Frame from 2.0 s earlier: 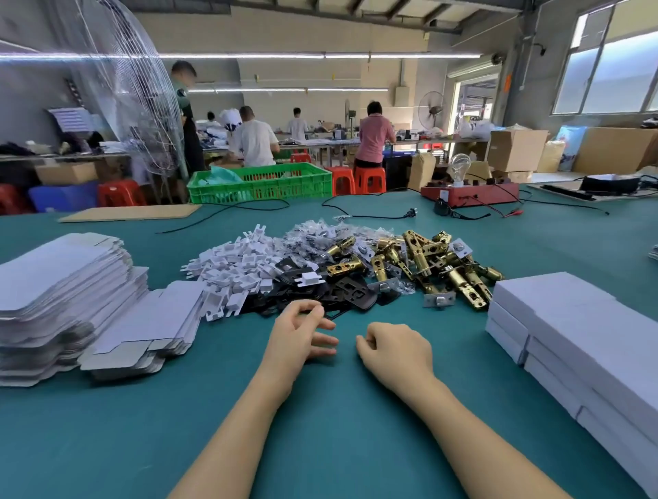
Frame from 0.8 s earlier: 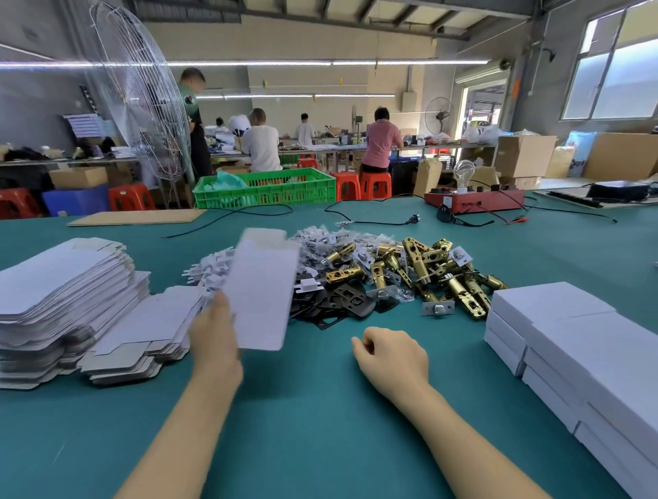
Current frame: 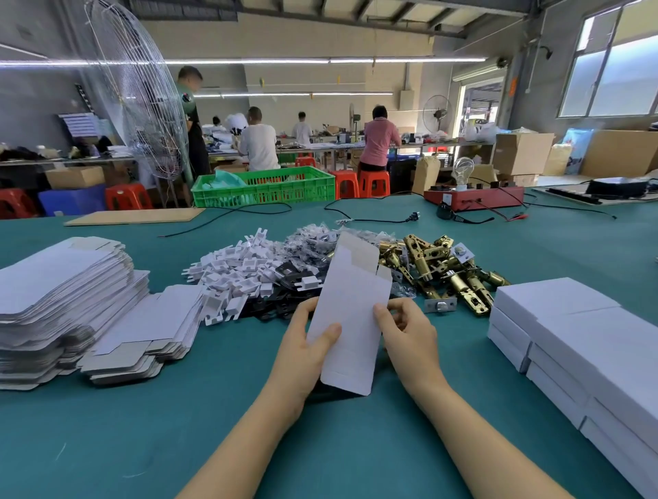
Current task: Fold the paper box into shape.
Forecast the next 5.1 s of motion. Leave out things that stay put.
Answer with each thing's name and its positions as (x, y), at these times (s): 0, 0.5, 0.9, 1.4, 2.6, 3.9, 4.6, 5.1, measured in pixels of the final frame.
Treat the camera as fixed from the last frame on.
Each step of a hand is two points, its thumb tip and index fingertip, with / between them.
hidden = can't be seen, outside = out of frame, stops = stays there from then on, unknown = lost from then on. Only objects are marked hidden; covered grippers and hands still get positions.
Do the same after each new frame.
white paper box: (351, 314) (373, 310) (374, 308) (370, 309) (349, 294) (357, 299) (359, 292) (355, 298)
left hand: (338, 321)/(333, 302) (350, 311)/(356, 292) (352, 311)/(358, 289) (351, 313)/(360, 302) (359, 351)/(309, 290) (342, 285)/(343, 284) (351, 283)/(349, 269) (343, 284)/(335, 244)
right hand: (376, 304)/(378, 312) (410, 250)/(408, 247) (390, 270)/(393, 270) (372, 291)/(388, 275) (347, 302)/(376, 293) (376, 220)/(376, 266) (386, 242)/(383, 274) (376, 255)/(377, 279)

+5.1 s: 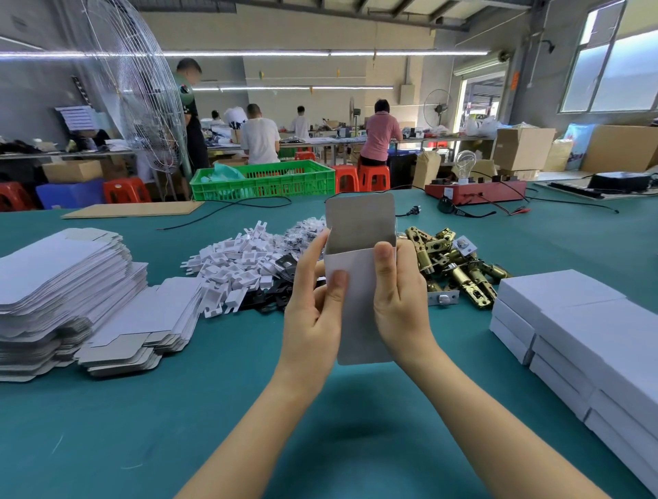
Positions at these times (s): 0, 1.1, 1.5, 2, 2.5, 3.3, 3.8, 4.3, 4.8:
white paper box: (359, 288) (338, 301) (344, 307) (345, 309) (346, 313) stops
left hand: (346, 274)/(337, 233) (304, 257)/(319, 248) (316, 264)/(312, 254) (309, 263)/(327, 249) (307, 263)/(325, 258) (322, 253)/(323, 242) (323, 261)/(330, 255) (325, 263)/(332, 256) (319, 259)/(330, 254)
right hand: (379, 245)/(380, 270) (348, 244)/(319, 258) (361, 257)/(346, 259) (360, 257)/(349, 248) (354, 244)/(339, 260) (350, 250)/(343, 243) (355, 254)/(347, 250) (354, 254)/(349, 253) (347, 247)/(346, 246)

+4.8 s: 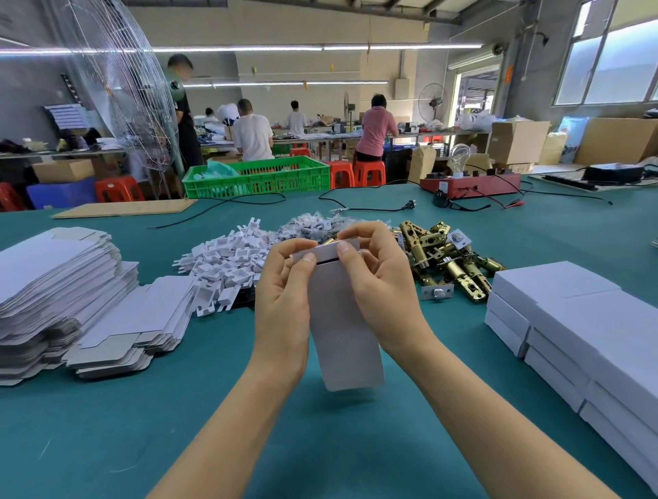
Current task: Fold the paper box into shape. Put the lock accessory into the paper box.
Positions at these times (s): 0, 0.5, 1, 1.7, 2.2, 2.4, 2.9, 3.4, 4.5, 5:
white paper box: (339, 314) (342, 315) (342, 315) (339, 316) (346, 315) (322, 296) (321, 271) (332, 284) (323, 308) (323, 307)
left hand: (309, 254)/(320, 249) (319, 252)/(321, 264) (318, 253)/(326, 259) (307, 259)/(327, 260) (332, 253)/(340, 253) (258, 249)/(268, 248) (293, 284)/(297, 280) (323, 297)/(344, 319) (339, 324)/(326, 302) (339, 323)/(325, 295)
right hand: (337, 242)/(337, 240) (341, 255)/(339, 253) (337, 248)/(333, 251) (349, 255)/(336, 251) (354, 244)/(347, 232) (343, 235)/(354, 237) (347, 229)/(347, 242) (320, 283)/(359, 224) (392, 268)/(385, 278) (376, 254)/(390, 249)

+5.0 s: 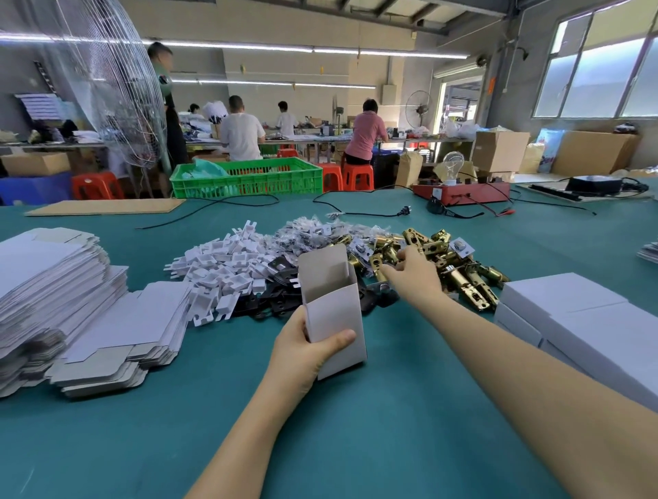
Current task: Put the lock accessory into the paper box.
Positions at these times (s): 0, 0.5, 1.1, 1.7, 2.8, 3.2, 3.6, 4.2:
white paper box: (333, 317) (332, 315) (333, 317) (346, 321) (346, 323) (344, 326) (343, 325) (346, 321)
brass door latch: (378, 270) (382, 267) (416, 269) (401, 230) (368, 265) (359, 267) (358, 276) hidden
left hand: (351, 334)/(335, 304) (349, 330)/(332, 302) (351, 333)/(334, 306) (367, 344)/(347, 313) (362, 341)/(344, 315) (367, 344)/(342, 319) (365, 340)/(343, 316) (364, 340)/(346, 311)
right hand: (382, 262)/(396, 257) (383, 279)/(378, 282) (418, 262)/(406, 267) (398, 224)/(404, 222) (351, 260)/(372, 245) (350, 263)/(363, 249) (344, 265)/(362, 266) (362, 267)/(379, 277)

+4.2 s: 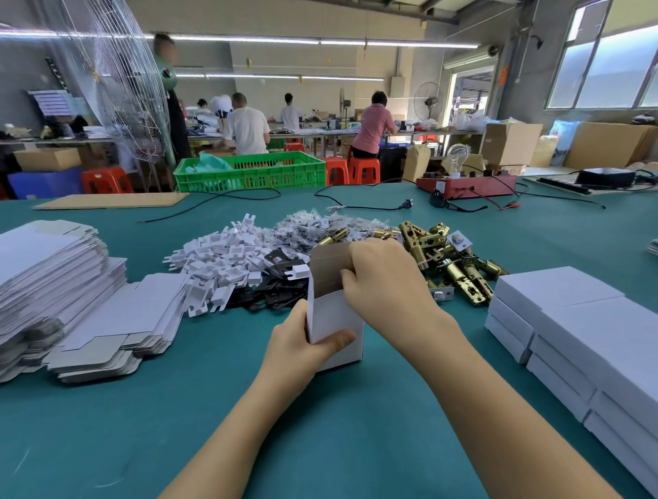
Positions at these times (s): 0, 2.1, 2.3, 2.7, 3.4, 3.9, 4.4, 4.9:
white paper box: (334, 314) hidden hidden hidden (354, 318) (342, 316) (341, 320) (337, 305)
white plastic lock insert: hidden (193, 311) (194, 307) (194, 301) (358, 224) (350, 261) (321, 291) (352, 274)
right hand: (349, 260)/(363, 270) (198, 320)/(204, 312) (191, 322)/(204, 315) (205, 302)/(204, 298) (364, 226)/(373, 216) (346, 253)/(347, 246) (324, 285)/(317, 287) (352, 253)/(344, 252)

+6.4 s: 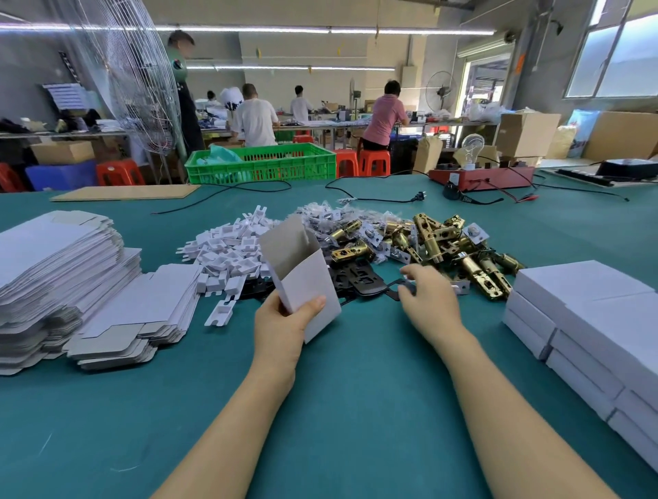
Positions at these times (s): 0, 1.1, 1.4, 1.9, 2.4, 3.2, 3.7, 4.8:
white paper box: (303, 283) (328, 291) (345, 297) (348, 303) (346, 302) (317, 284) (307, 281) (346, 294)
black strike plate: (397, 290) (432, 268) (402, 223) (356, 266) hidden hidden hidden hidden
small clear bag of screws: hidden hidden hidden hidden hidden hidden (360, 223) (386, 195)
left hand: (323, 296)/(311, 286) (344, 311)/(333, 287) (359, 322)/(352, 296) (362, 326)/(361, 297) (361, 326)/(356, 295) (336, 303)/(323, 290) (327, 299)/(316, 289) (358, 324)/(352, 300)
right hand: (404, 282)/(401, 267) (432, 262)/(424, 259) (408, 210)/(402, 210) (354, 245)/(343, 247) (358, 246)/(338, 247) (421, 242)/(413, 241) (366, 223)/(360, 217) (399, 195)/(393, 187)

